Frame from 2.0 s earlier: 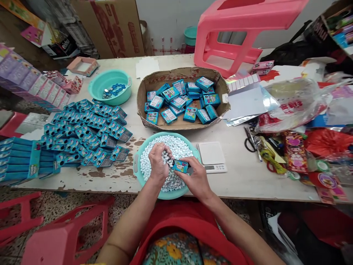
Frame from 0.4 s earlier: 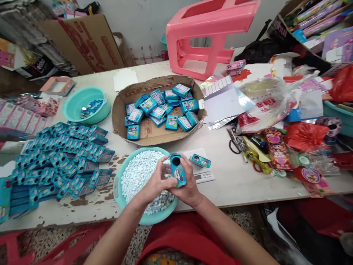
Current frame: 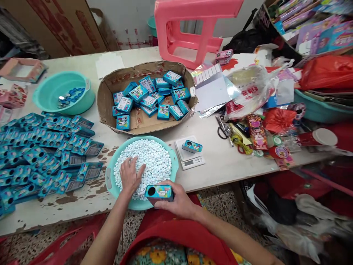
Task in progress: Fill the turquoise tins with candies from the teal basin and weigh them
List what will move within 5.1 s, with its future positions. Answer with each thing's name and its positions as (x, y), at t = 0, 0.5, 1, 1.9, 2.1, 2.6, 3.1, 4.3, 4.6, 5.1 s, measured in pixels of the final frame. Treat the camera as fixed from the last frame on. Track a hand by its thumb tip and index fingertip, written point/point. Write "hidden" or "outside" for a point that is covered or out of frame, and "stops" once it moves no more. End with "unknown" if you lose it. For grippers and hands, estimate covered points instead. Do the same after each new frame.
turquoise candy tin: (159, 193) (163, 181) (142, 182) (141, 178) (141, 176) (143, 172) (158, 174) (143, 177) (146, 173) (147, 171)
left hand: (143, 164)/(137, 157) (142, 157)/(141, 161) (122, 160)/(124, 164) (121, 154)/(125, 162) (121, 153)/(125, 160) (122, 152)/(128, 156) (151, 146)/(152, 145) (122, 156)/(123, 163) (124, 152)/(130, 163) (127, 150)/(131, 158)
right hand: (157, 205)/(158, 187) (158, 185)/(163, 175) (140, 185)/(140, 176) (139, 180)/(138, 171) (138, 179)/(138, 170) (139, 177)/(140, 165) (154, 183)/(159, 168) (143, 179)/(141, 172) (145, 178)/(143, 170) (145, 176)/(144, 168)

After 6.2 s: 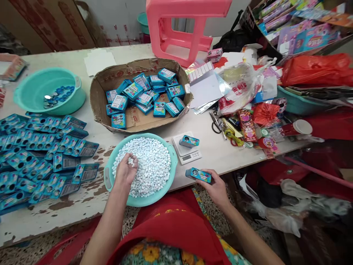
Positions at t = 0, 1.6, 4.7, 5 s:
turquoise candy tin: (189, 141) (157, 158) (100, 154) (100, 156)
left hand: (131, 153)/(132, 154) (133, 137)/(142, 147) (99, 156)/(91, 155) (111, 156)/(102, 150)
right hand: (197, 179)/(200, 171) (154, 164)/(155, 153) (210, 167)/(212, 154) (193, 176)/(194, 169)

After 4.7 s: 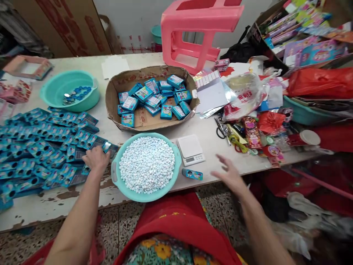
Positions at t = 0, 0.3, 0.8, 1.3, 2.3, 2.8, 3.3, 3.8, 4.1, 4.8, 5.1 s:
turquoise candy tin: (192, 174) (196, 173) (196, 144) (195, 144) (180, 143) (162, 151) (163, 149) (179, 140) (198, 140) (196, 143) (196, 143)
turquoise candy tin: (127, 119) (127, 119) (127, 119) (127, 119) (127, 119) (127, 119) (127, 119) (127, 119) (129, 117) (164, 133) (177, 171)
left hand: (110, 150)/(102, 149) (121, 150)/(114, 144) (160, 159)/(158, 156) (137, 151)/(140, 153) (134, 141)/(140, 146) (137, 136)/(146, 143) (145, 130)/(149, 139) (149, 142)/(146, 145) (137, 118)/(127, 114) (175, 142)/(162, 119) (168, 172)/(169, 166)
right hand: (213, 168)/(216, 156) (196, 176)/(198, 170) (198, 146)/(201, 138) (233, 157)/(231, 153) (187, 147)/(185, 138) (167, 154)/(165, 146) (170, 152)/(168, 143) (188, 140)/(188, 132) (201, 139)/(203, 135) (190, 147)/(192, 130) (184, 173)/(181, 160)

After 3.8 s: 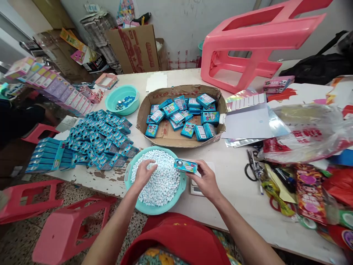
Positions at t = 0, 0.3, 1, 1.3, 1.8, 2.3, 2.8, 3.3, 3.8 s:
turquoise candy tin: (186, 166) (212, 171) (209, 173) stops
turquoise candy tin: (152, 130) (153, 128) (172, 155) (174, 197) (179, 201) (169, 180) (163, 178) (163, 174) (160, 173)
left hand: (155, 161)/(153, 161) (156, 132)/(150, 127) (172, 173)/(169, 146) (160, 197)/(165, 190) (161, 169)/(157, 165) (146, 167)/(148, 169) (140, 164)/(142, 167) (140, 159)/(143, 165) (139, 158)/(142, 160)
right hand: (189, 174)/(192, 165) (211, 174)/(216, 169) (187, 183)/(196, 166) (171, 207)/(177, 191) (173, 207)/(178, 198) (161, 188)/(163, 180) (157, 187)/(156, 179) (155, 182)/(155, 174) (155, 178)/(154, 170)

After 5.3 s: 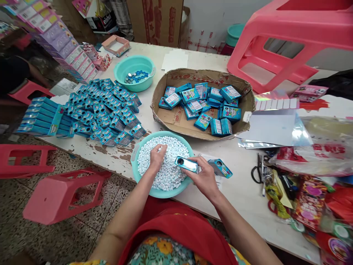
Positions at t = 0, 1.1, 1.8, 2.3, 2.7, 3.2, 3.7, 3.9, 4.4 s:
turquoise candy tin: (221, 168) (221, 168) (221, 168) (221, 168) (221, 168) (221, 168) (216, 161) (197, 161) (187, 160)
turquoise candy tin: (187, 165) (174, 161) (173, 160) (175, 158) (204, 186) (209, 203) stops
left hand: (167, 146)/(166, 150) (161, 140)/(161, 141) (163, 139)/(162, 142) (168, 136)/(167, 141) (167, 140)/(167, 142) (173, 147)/(172, 149) (170, 145)/(173, 150) (171, 142)/(180, 149) (171, 142)/(177, 149)
right hand: (184, 169)/(187, 160) (170, 166)/(172, 158) (172, 164)/(173, 156) (174, 162)/(176, 154) (210, 195)/(212, 182) (214, 211)/(216, 201) (219, 167)/(224, 162) (199, 169)/(200, 160) (186, 167)/(187, 158)

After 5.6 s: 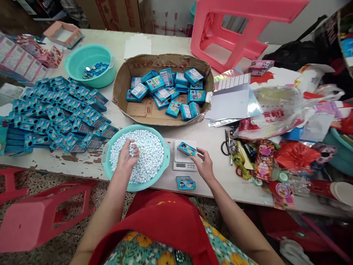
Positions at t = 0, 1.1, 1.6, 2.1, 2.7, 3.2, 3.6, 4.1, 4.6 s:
turquoise candy tin: (187, 149) (188, 149) (161, 148) (154, 148) (136, 153) (89, 157) stops
turquoise candy tin: (186, 183) (186, 183) (186, 183) (186, 183) (186, 183) (185, 181) (189, 150) (188, 150) (155, 151)
left hand: (130, 138)/(133, 142) (143, 142)/(146, 146) (142, 137)/(153, 141) (138, 138)/(145, 141) (133, 160)/(131, 147) (92, 159)/(82, 157) (122, 151)/(120, 146) (143, 145)/(140, 145) (117, 136)/(120, 142)
right hand: (193, 157)/(197, 150) (194, 165)/(199, 156) (162, 153)/(162, 144) (153, 152)/(153, 144) (146, 160)/(149, 142) (186, 186)/(184, 179) (187, 154)/(190, 146) (198, 156)/(202, 148) (155, 157)/(158, 146)

